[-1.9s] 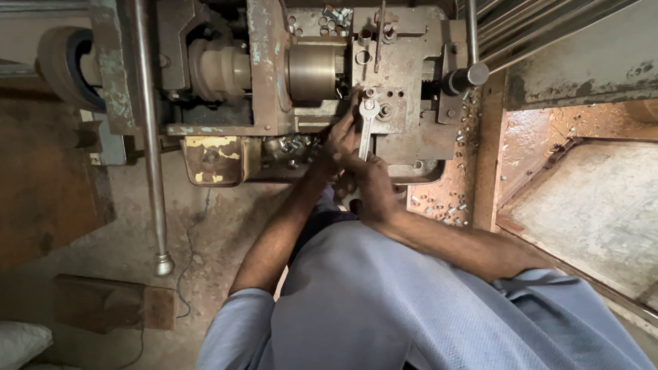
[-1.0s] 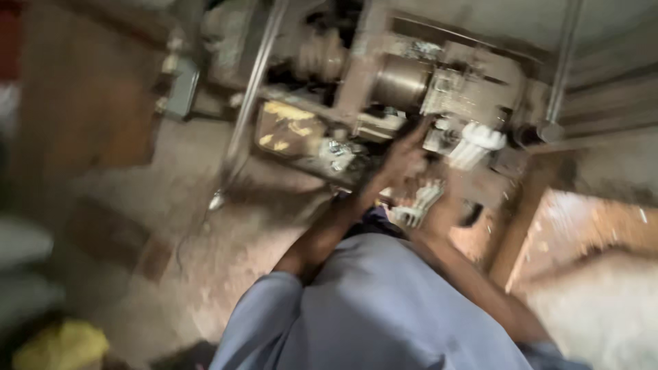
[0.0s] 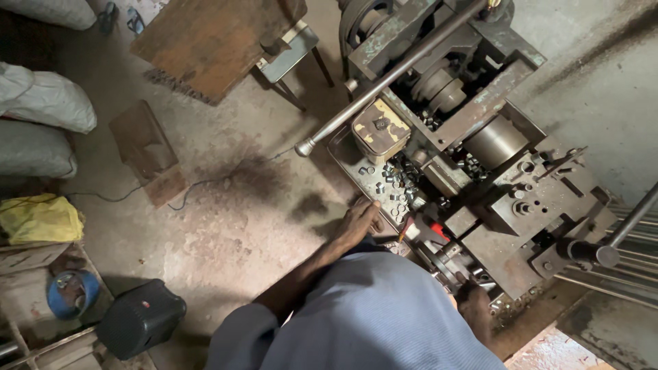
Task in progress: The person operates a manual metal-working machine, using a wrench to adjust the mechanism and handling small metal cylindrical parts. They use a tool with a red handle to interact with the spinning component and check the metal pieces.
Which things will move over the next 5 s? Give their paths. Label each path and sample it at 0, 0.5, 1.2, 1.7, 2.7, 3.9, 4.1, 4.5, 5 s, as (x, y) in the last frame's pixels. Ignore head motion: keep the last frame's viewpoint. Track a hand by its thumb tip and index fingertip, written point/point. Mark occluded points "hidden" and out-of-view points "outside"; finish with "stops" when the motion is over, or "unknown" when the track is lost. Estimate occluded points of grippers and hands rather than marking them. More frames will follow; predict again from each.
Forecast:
long steel lever with knob end: (394, 74) (394, 74) (394, 74) (388, 49) (379, 63) (397, 51) (408, 42) (400, 54) (378, 25)
steel feed lever with round hub: (634, 216) (634, 216) (634, 216) (617, 260) (589, 332) (523, 303) (518, 296) (496, 317) (496, 317)
left hand: (375, 203)/(381, 205) (396, 221)/(388, 181) (358, 112)/(327, 71) (344, 93)/(322, 108) (332, 127)/(337, 96) (325, 127)/(332, 105) (320, 113)/(319, 92) (290, 76)/(299, 73) (256, 20)/(268, 22)
right hand: (469, 270)/(470, 260) (486, 263)/(482, 263) outside unknown

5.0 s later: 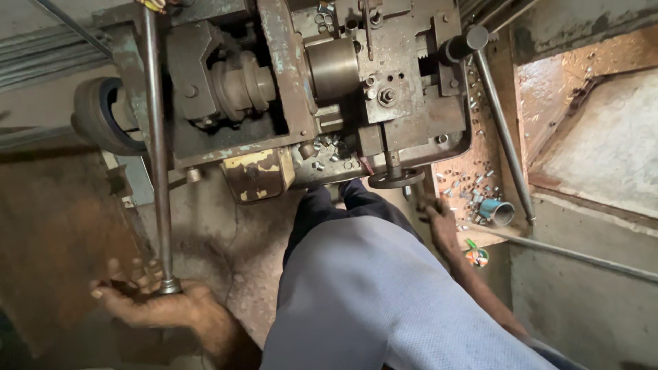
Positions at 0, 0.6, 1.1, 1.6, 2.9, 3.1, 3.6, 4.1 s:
long steel lever with knob end: (158, 149) (150, 144) (143, 132) (132, 133) (120, 139) stops
left hand: (98, 294)/(106, 271) (101, 268)/(118, 262) (86, 275)/(96, 253) (76, 271)/(56, 262) (35, 268)/(48, 260) (34, 268)/(50, 260) (36, 269)/(53, 258) (40, 265)/(55, 259)
right hand: (423, 210)/(423, 199) (384, 183)/(383, 181) (368, 188)/(366, 177) (368, 183)/(369, 181) (361, 188)/(366, 193) (383, 195)/(381, 210) (407, 190)/(405, 196) (388, 184)/(386, 181)

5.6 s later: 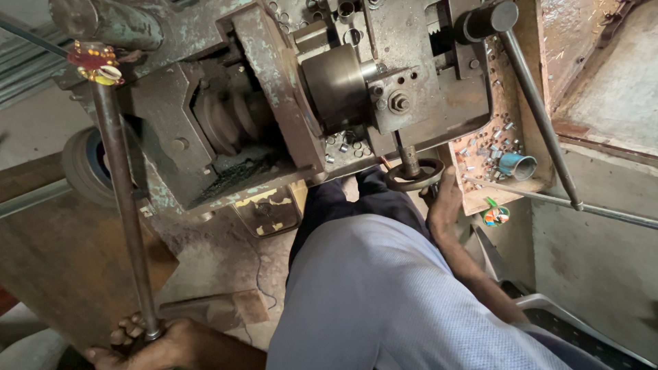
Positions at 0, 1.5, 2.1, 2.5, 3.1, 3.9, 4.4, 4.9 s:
left hand: outside/(89, 341) (96, 366)/(87, 338) (91, 357)/(89, 336) (88, 354)/(92, 337) (136, 322)/(108, 346) (78, 355)/(86, 334) (80, 356)/(102, 337) (84, 355)/(106, 340)
right hand: (455, 169)/(424, 181) (465, 156)/(441, 185) (459, 157)/(430, 181) (403, 179)/(404, 174) (409, 175)/(409, 167) (409, 184)/(405, 202) (462, 162)/(429, 176) (465, 156)/(439, 182)

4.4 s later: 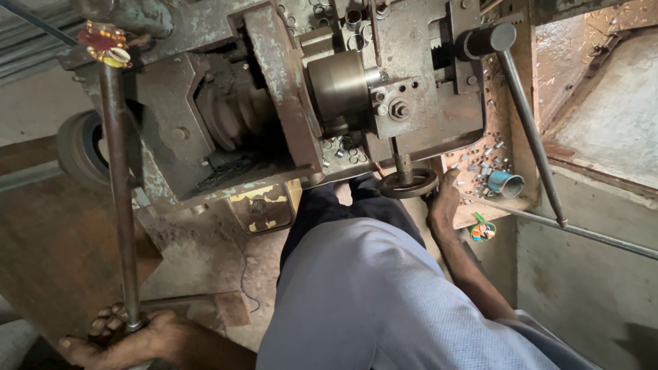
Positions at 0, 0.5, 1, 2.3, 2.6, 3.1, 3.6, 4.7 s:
left hand: (61, 346)/(85, 327) (65, 345)/(89, 330) (64, 344)/(90, 331) (61, 350)/(74, 327) (62, 347)/(73, 323) (64, 350)/(61, 332) (65, 349)/(68, 329) (135, 336)/(92, 343)
right hand: (458, 171)/(424, 184) (460, 166)/(434, 190) (458, 164)/(427, 186) (413, 193)/(409, 192) (391, 198)/(392, 202) (457, 168)/(433, 192) (457, 166)/(426, 185) (390, 191)/(393, 185)

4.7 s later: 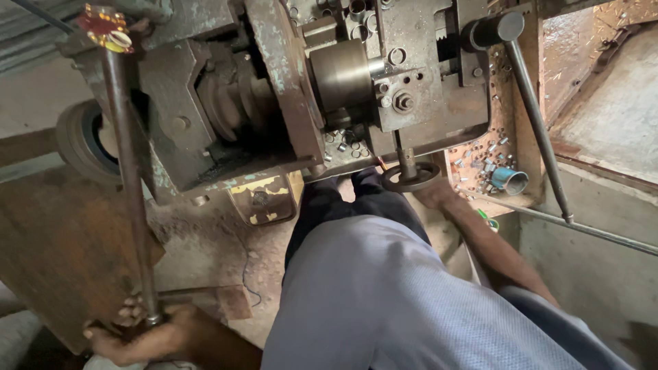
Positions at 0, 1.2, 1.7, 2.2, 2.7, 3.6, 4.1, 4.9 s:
long steel lever with knob end: (133, 185) (122, 184) (123, 183) (124, 183) (127, 180) (120, 182) stops
left hand: (140, 325)/(98, 332) (69, 332)/(76, 310) (72, 329)/(90, 312) (74, 338)/(86, 316) (151, 313)/(91, 330) (67, 334)/(84, 317) (69, 336)/(81, 309) (71, 338)/(82, 317)
right hand: (395, 187)/(398, 181) (462, 162)/(434, 180) (463, 161)/(438, 184) (389, 187)/(391, 184) (391, 189)/(389, 190) (424, 176)/(413, 190) (463, 159)/(433, 178) (439, 169)/(423, 190)

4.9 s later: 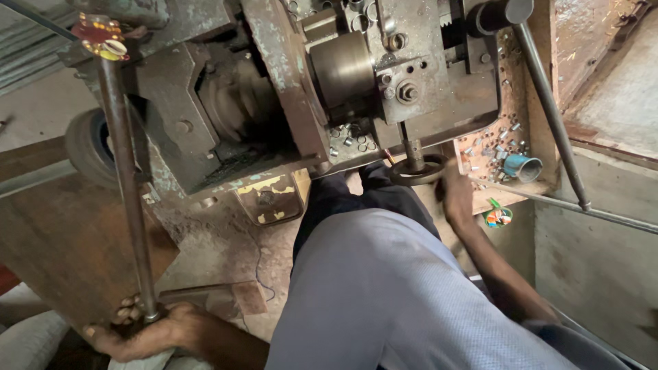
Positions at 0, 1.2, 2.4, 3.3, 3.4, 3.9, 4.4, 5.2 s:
long steel lever with knob end: (128, 187) (130, 183) (128, 182) (127, 179) (129, 180) (145, 178) (172, 171) (211, 156)
left hand: (88, 336)/(98, 316) (84, 331)/(90, 310) (87, 327)/(87, 305) (94, 330)/(82, 308) (100, 332)/(83, 311) (129, 314)/(128, 300) (217, 268)/(243, 268) (268, 254)/(280, 256)
right hand: (447, 162)/(431, 183) (431, 183)/(425, 183) (471, 148)/(434, 164) (428, 183)/(424, 190) (404, 195)/(403, 200) (390, 191)/(393, 193) (445, 170)/(445, 156) (432, 18)/(423, 22)

